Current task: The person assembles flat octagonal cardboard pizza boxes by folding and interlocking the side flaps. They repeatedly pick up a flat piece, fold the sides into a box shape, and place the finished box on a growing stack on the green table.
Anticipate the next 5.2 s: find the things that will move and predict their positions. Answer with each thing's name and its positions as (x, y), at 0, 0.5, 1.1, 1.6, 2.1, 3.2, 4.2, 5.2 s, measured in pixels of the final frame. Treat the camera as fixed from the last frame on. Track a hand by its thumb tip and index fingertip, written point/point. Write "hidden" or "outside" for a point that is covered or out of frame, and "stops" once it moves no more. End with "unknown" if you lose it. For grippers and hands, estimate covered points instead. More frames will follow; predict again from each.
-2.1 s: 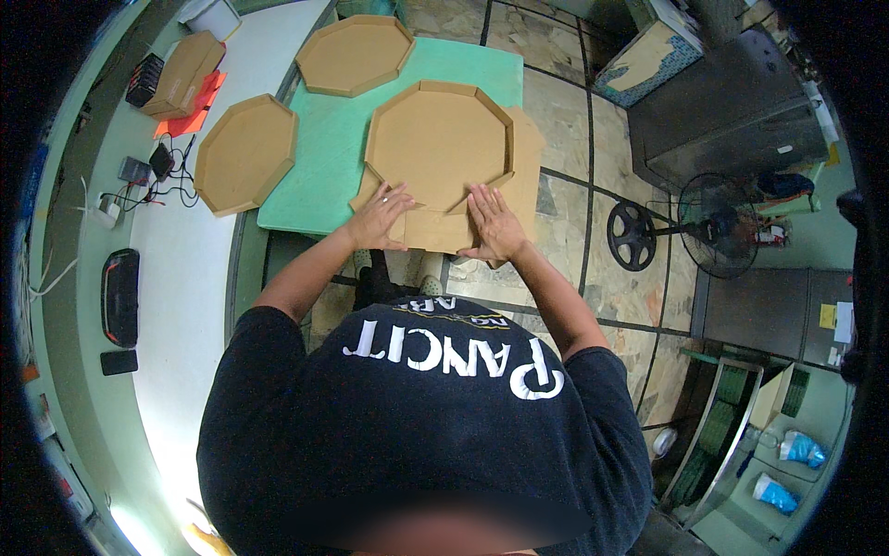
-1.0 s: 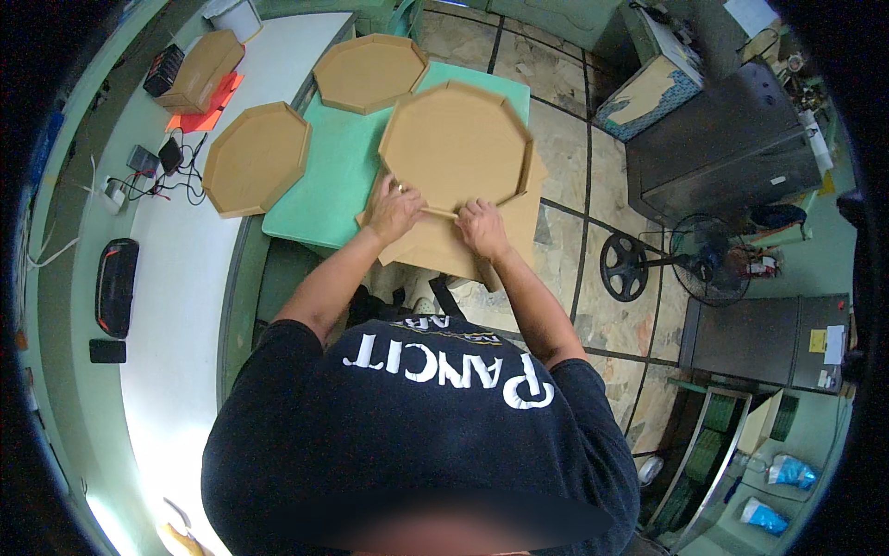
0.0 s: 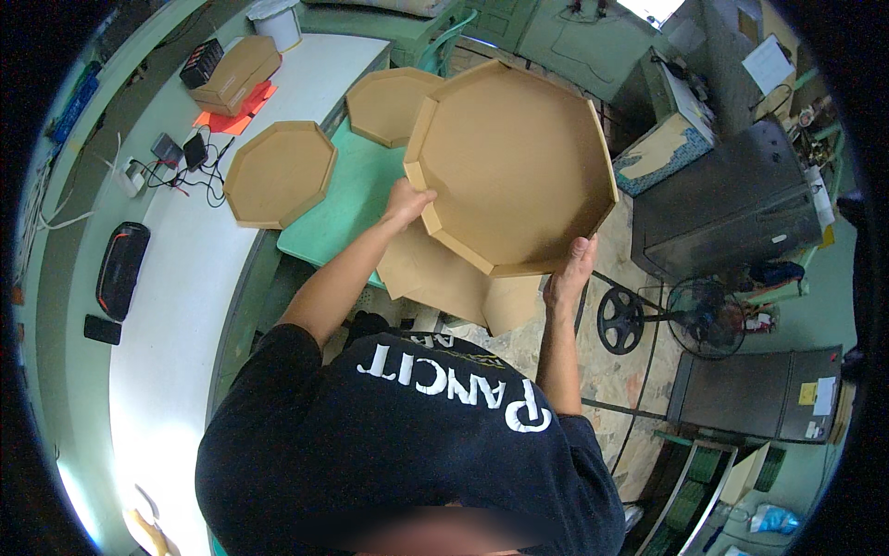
octagonal brown cardboard pizza box: (510, 167) (428, 169) (397, 97) stops
octagonal brown cardboard pizza box: (447, 278) (447, 278) (447, 278) (469, 236) (516, 208) (573, 196) (482, 235) (481, 232)
left hand: (433, 195)/(431, 185) (348, 183)/(355, 181) (319, 185)/(315, 185) (407, 219)/(402, 210) (410, 175)/(411, 169) (438, 117)/(407, 72) (426, 228)/(414, 212) (430, 284)/(436, 269)
right hand: (583, 237)/(578, 219) (503, 194)/(490, 191) (455, 121)/(454, 126) (532, 264)/(539, 269) (570, 248)/(574, 242) (615, 218)/(612, 207) (514, 292)/(507, 269) (465, 317)/(488, 276)

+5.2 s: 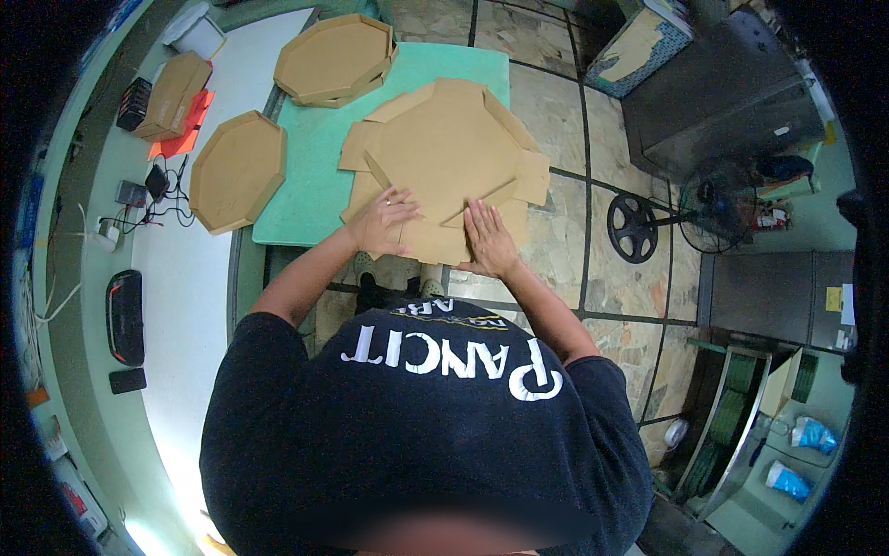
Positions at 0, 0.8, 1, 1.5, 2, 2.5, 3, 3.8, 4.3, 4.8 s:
octagonal brown cardboard pizza box: (444, 167) (445, 153) (459, 102) (486, 84) (506, 120) (451, 147) (437, 162) (429, 157) (430, 153) (431, 144)
left hand: (410, 234)/(414, 216) (418, 219)/(417, 207) (425, 183)/(419, 169) (402, 138)/(401, 133) (413, 153)/(411, 145) (351, 156)/(360, 152) (353, 176)/(355, 166) (402, 236)/(405, 208) (400, 226)/(402, 203) (407, 215)/(406, 204)
right hand: (457, 259)/(471, 210) (454, 225)/(458, 217) (467, 197)/(469, 192) (572, 169)/(625, 152) (574, 185)/(576, 170) (512, 183)/(509, 182) (502, 210)/(509, 192) (452, 251)/(459, 200) (452, 233)/(459, 200) (450, 214)/(451, 203)

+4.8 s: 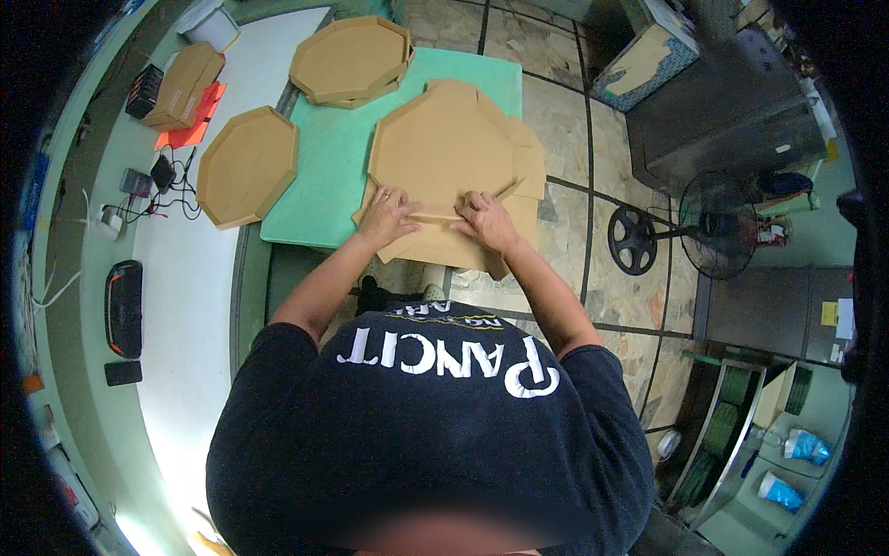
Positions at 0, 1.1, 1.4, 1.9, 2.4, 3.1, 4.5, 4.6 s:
octagonal brown cardboard pizza box: (444, 150) (503, 125) (508, 133) (479, 165) (453, 176) (449, 167) (461, 147) (459, 142)
left hand: (418, 220)/(417, 208) (413, 159)/(412, 149) (411, 145)/(412, 139) (301, 151)/(288, 141) (419, 230)/(421, 221) (420, 235)/(425, 214) (424, 213)/(422, 201) (425, 207)/(422, 195)
right hand: (461, 220)/(462, 209) (583, 182)/(576, 176) (575, 188)/(571, 182) (512, 200)/(510, 196) (501, 234)/(493, 218) (472, 239)/(479, 204) (464, 220)/(468, 210) (465, 215)/(467, 206)

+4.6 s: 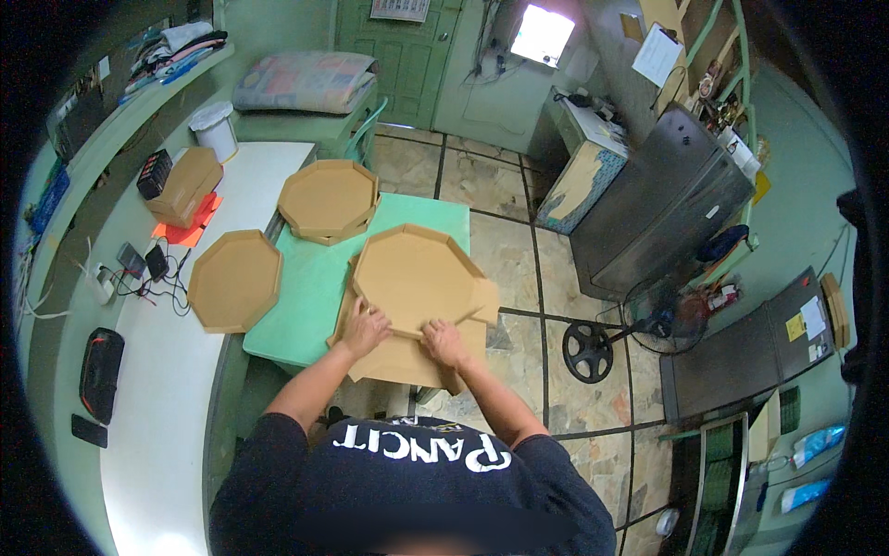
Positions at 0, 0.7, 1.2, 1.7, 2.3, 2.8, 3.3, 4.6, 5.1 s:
octagonal brown cardboard pizza box: (417, 278) (427, 220) (429, 261) (418, 266) (400, 294) (438, 246) (448, 289) (411, 298) (410, 294)
left hand: (389, 335)/(386, 324) (370, 266)/(371, 262) (369, 282)/(364, 274) (358, 271)/(349, 273) (297, 266)/(303, 284) (364, 248)/(367, 265) (384, 353)/(380, 349) (380, 367)/(383, 350) (386, 346)/(383, 339)
right hand: (423, 342)/(425, 334) (442, 296)/(470, 262) (480, 305)/(485, 291) (457, 326)/(465, 307) (446, 333)/(442, 330) (503, 289)/(501, 285) (495, 325)/(489, 324) (430, 386)/(437, 346) (424, 341)/(430, 336)

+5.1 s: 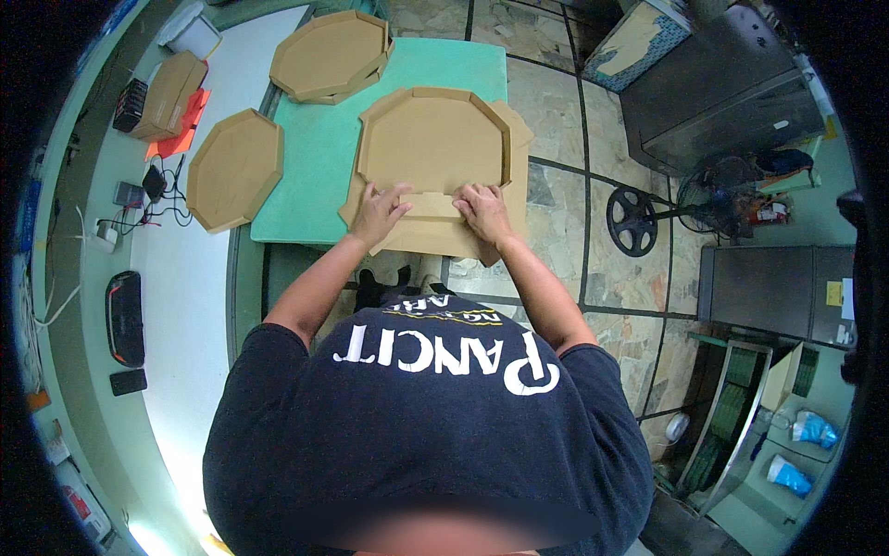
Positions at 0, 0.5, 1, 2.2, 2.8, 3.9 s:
octagonal brown cardboard pizza box: (433, 150) (436, 132) (442, 77) (381, 135) (316, 51) (316, 51)
octagonal brown cardboard pizza box: (433, 236) (433, 236) (433, 236) (433, 236) (433, 236) (464, 120)
left hand: (409, 211)/(406, 202) (412, 208)/(409, 196) (391, 146)/(391, 141) (302, 173)/(312, 168) (292, 169)/(285, 168) (359, 114)/(368, 107)
right hand: (454, 203)/(462, 197) (455, 214)/(456, 208) (446, 185)/(462, 146) (463, 137)/(454, 138) (388, 51)/(401, 61) (570, 140)/(570, 127)

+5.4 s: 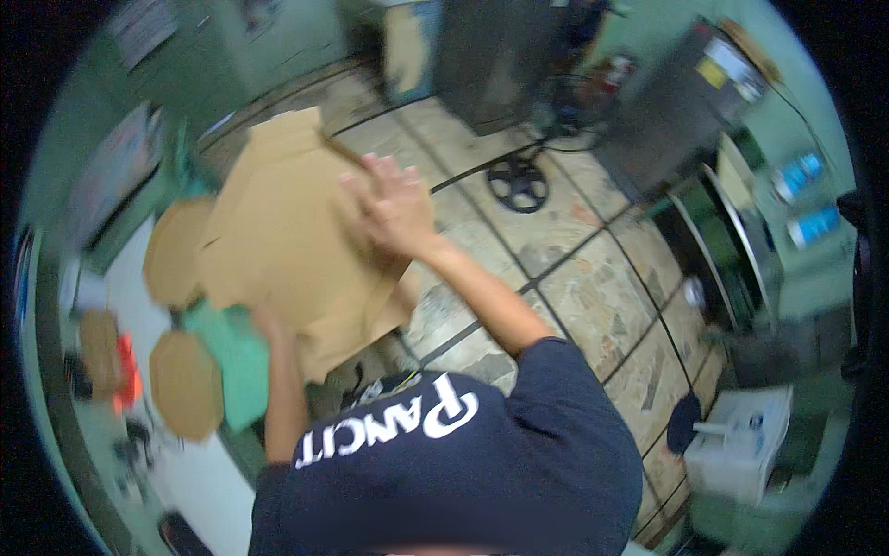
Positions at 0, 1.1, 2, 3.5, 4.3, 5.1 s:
octagonal brown cardboard pizza box: (308, 239) (306, 297) (299, 288) (281, 253) (296, 275) (307, 288)
left hand: (271, 291)/(270, 285) (325, 351)/(321, 340) (331, 339)/(322, 329) (262, 310)/(261, 310) (215, 334)/(229, 342) (318, 343)/(315, 336)
right hand: (362, 218)/(352, 176) (367, 340)/(354, 304) (358, 324)/(350, 313) (371, 249)/(370, 244) (364, 273)/(361, 267) (371, 294)/(361, 291)

